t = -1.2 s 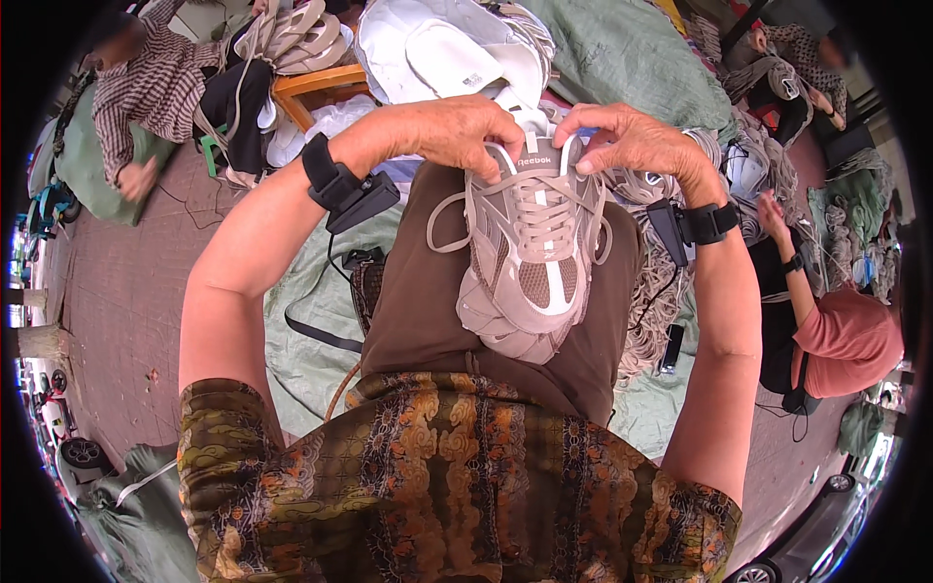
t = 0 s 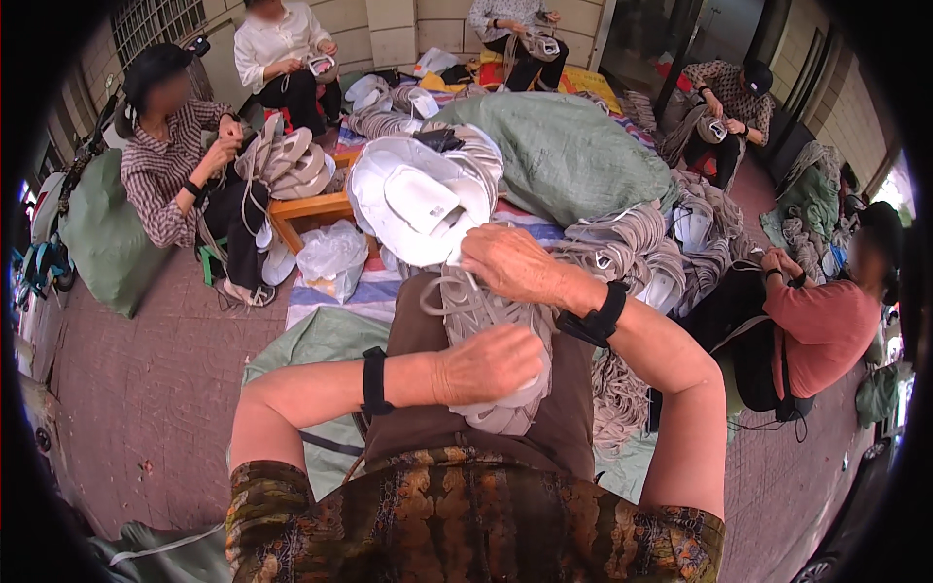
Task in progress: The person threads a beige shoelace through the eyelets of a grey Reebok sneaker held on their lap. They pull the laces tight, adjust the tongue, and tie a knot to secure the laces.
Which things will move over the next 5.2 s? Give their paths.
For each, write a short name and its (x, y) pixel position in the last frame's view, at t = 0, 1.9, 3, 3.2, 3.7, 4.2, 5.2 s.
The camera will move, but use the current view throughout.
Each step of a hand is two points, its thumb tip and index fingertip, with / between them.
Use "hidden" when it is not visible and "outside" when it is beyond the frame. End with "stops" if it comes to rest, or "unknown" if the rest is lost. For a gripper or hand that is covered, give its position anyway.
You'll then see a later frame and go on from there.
beige shoelace: (478, 303) (493, 297) stops
left hand: (517, 376)/(520, 371) (405, 296)/(397, 307) (381, 286)/(381, 278) (450, 310)/(444, 296) (455, 286)/(462, 277) (451, 287)/(459, 264) (456, 293)/(453, 270)
right hand: (467, 263)/(475, 259) (524, 283)/(521, 276) (528, 264)/(530, 267) (530, 265)/(532, 271) (534, 265)/(535, 261) (536, 257)/(527, 268) (531, 265)/(522, 272)

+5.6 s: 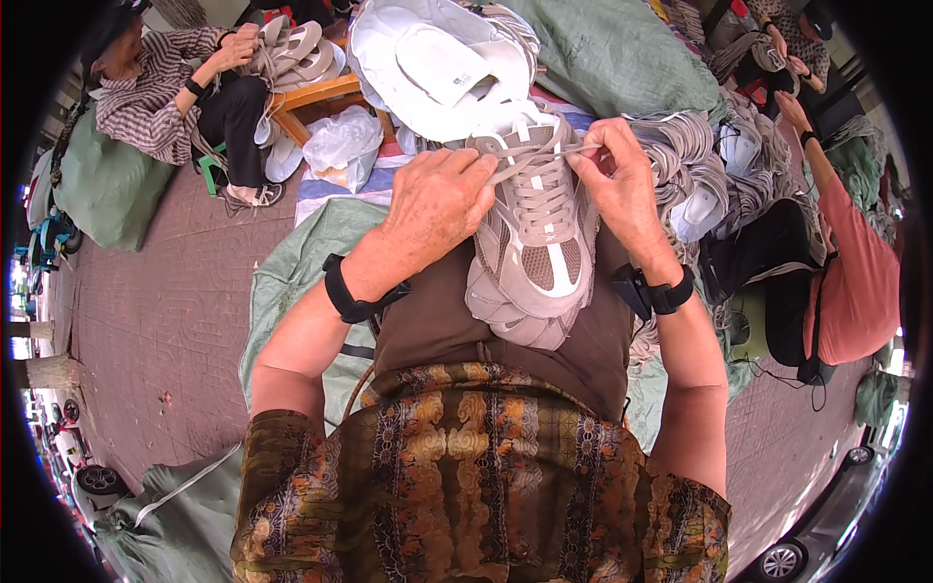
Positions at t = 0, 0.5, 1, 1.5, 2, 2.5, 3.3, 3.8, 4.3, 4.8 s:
left hand: (486, 187)/(489, 163) (476, 223)/(494, 202) (484, 189)/(488, 177) (498, 180)/(504, 170) (485, 165)/(498, 148) (480, 165)/(488, 153) (501, 168)/(510, 146) (480, 204)/(491, 187) (510, 188)/(516, 171) (507, 206)/(500, 201)
right hand: (576, 156)/(579, 146) (586, 148)/(581, 154) (587, 145)/(592, 145) (596, 138)/(585, 139) (596, 158)/(592, 153) (591, 141)/(581, 119) (630, 119)/(623, 118) (572, 184)/(574, 173) (563, 187)/(568, 176) (569, 199)/(582, 187)

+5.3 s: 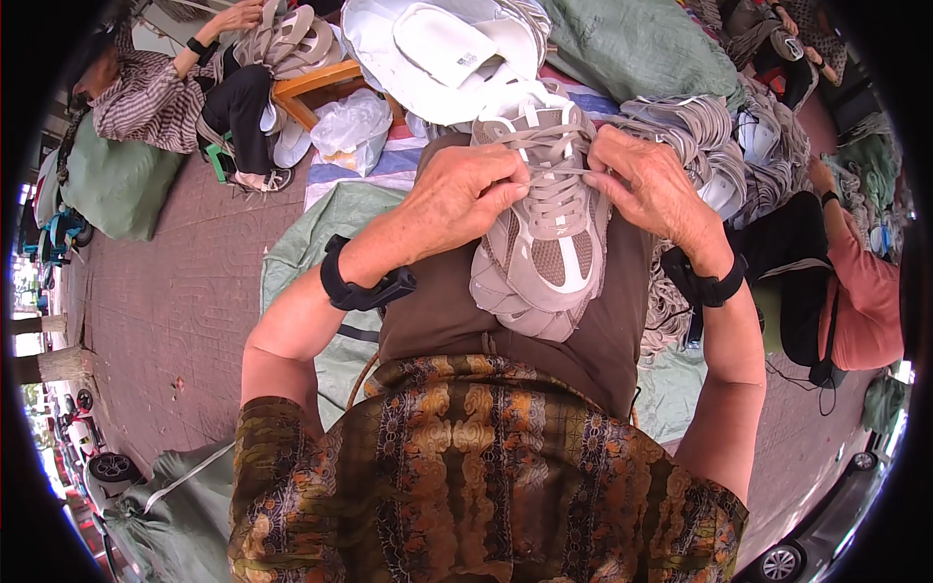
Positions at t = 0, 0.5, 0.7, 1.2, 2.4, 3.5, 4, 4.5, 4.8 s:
left hand: (519, 192)/(514, 186) (511, 179)/(517, 172) (510, 166)/(520, 156) (499, 146)/(510, 136) (510, 166)/(518, 162) (509, 165)/(504, 158) (498, 170)/(495, 160) (483, 165)/(487, 160) (473, 141)/(471, 151)
right hand: (596, 178)/(609, 166) (577, 198)/(594, 189) (604, 145)/(609, 145) (597, 167)/(595, 141) (578, 151)/(578, 146) (590, 171)/(588, 165) (552, 136)/(556, 120) (563, 137)/(568, 127) (578, 126)/(576, 115)

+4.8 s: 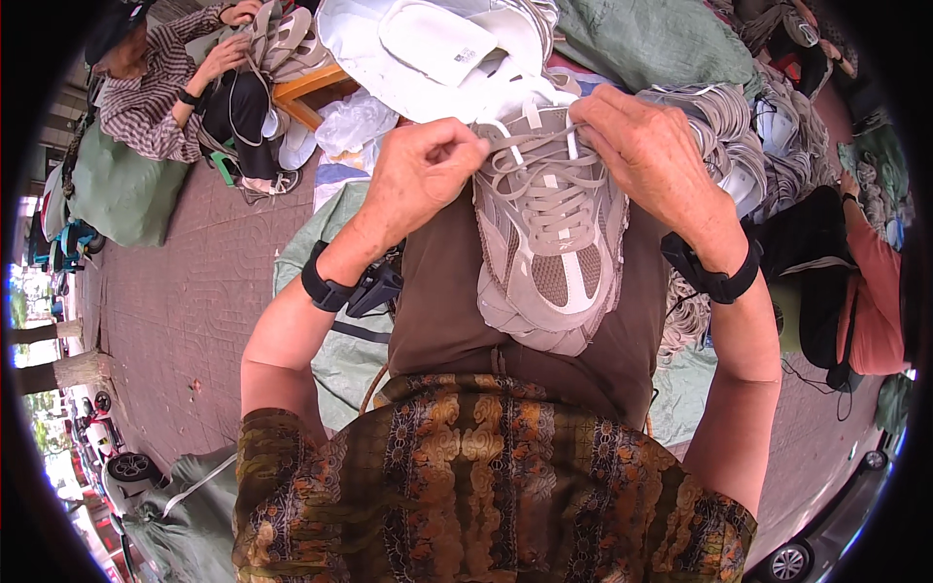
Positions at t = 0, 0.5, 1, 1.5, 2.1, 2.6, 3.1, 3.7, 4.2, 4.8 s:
beige shoelace: (548, 181) (553, 183) (553, 183) (555, 183) (566, 164) (563, 162) (560, 169) (559, 167) (553, 166) (553, 173)
left hand: (477, 147)/(476, 157) (500, 157)/(488, 162) (497, 164)/(480, 170) (503, 165)/(494, 157) (512, 139)/(512, 164) (504, 148)/(514, 156) (511, 162)/(519, 154) (519, 153)/(522, 150) (516, 151)/(516, 161) (512, 140)/(515, 148)
right hand: (592, 129)/(589, 117) (596, 139)/(604, 127) (590, 148)/(607, 141) (588, 150)/(601, 143) (609, 95)/(621, 121) (619, 90)/(623, 115) (614, 144)/(597, 122) (600, 127)/(591, 120) (596, 126)/(587, 115) (616, 172)/(609, 154)

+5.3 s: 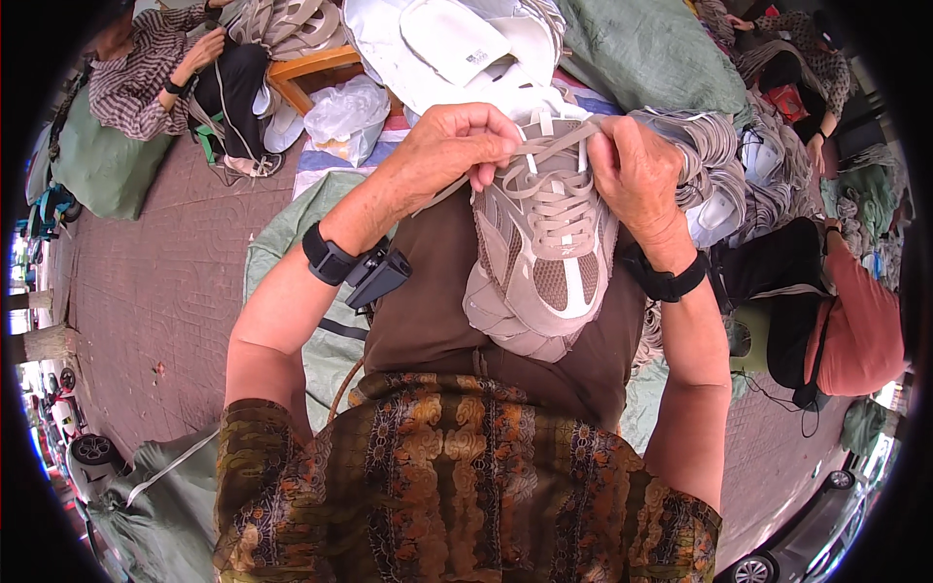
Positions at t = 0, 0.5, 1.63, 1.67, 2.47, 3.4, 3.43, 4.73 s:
grey Reebok sneaker upper: (551, 230) (556, 229) (549, 230) (548, 231) (549, 231) (553, 234) (553, 235) (562, 206)
left hand: (512, 144)/(518, 151) (493, 163)/(488, 159) (461, 171)/(490, 145) (466, 174)/(497, 149) (531, 151)/(536, 139) (481, 165)/(506, 150) (484, 169)/(508, 156) (448, 101)/(422, 77)
right hand: (596, 131)/(599, 130) (610, 156)/(610, 150) (606, 188)/(606, 172) (602, 189)/(603, 172) (594, 156)/(591, 134) (601, 149)/(603, 138) (602, 146)/(605, 135) (615, 227)/(626, 178)

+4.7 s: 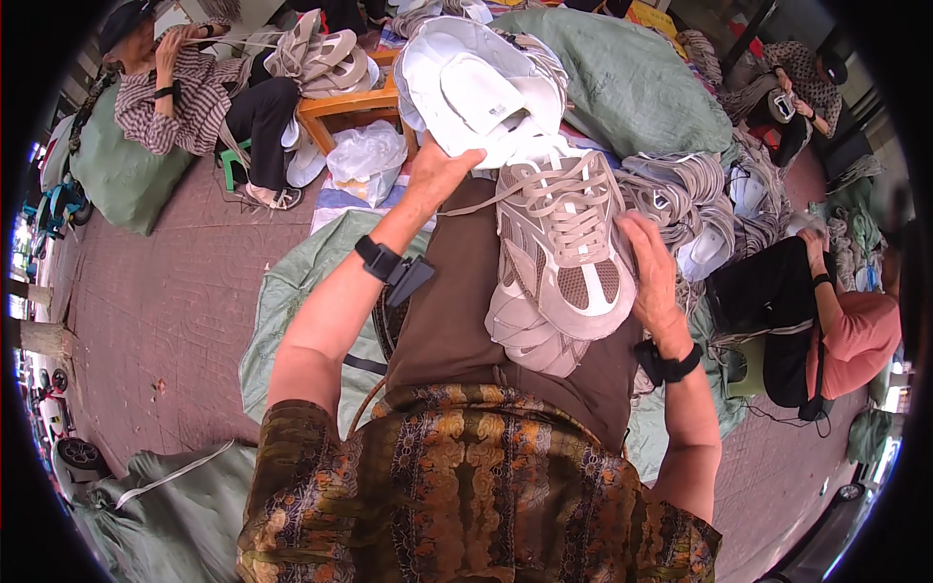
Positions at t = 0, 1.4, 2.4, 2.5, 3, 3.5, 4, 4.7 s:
grey Reebok sneaker upper: (571, 236) (483, 109) (462, 117) (462, 121) (470, 122) stops
grey Reebok sneaker upper: hidden (546, 250) (548, 245) (546, 245) (544, 246) (560, 271) (547, 273) (550, 275)
left hand: (471, 149)/(447, 126) (444, 132)/(438, 136) (431, 147)/(430, 150) (436, 168)/(431, 173) (506, 193)/(514, 180) (555, 257)/(558, 229) (486, 217)/(490, 200) (527, 183)/(544, 160)
right hand: (614, 258)/(623, 214) (587, 204)/(583, 174) (581, 141)/(578, 152) (579, 142)/(575, 152) (586, 158)/(584, 158) (582, 174)/(565, 176) (590, 177)/(573, 173) (579, 189)/(562, 182)

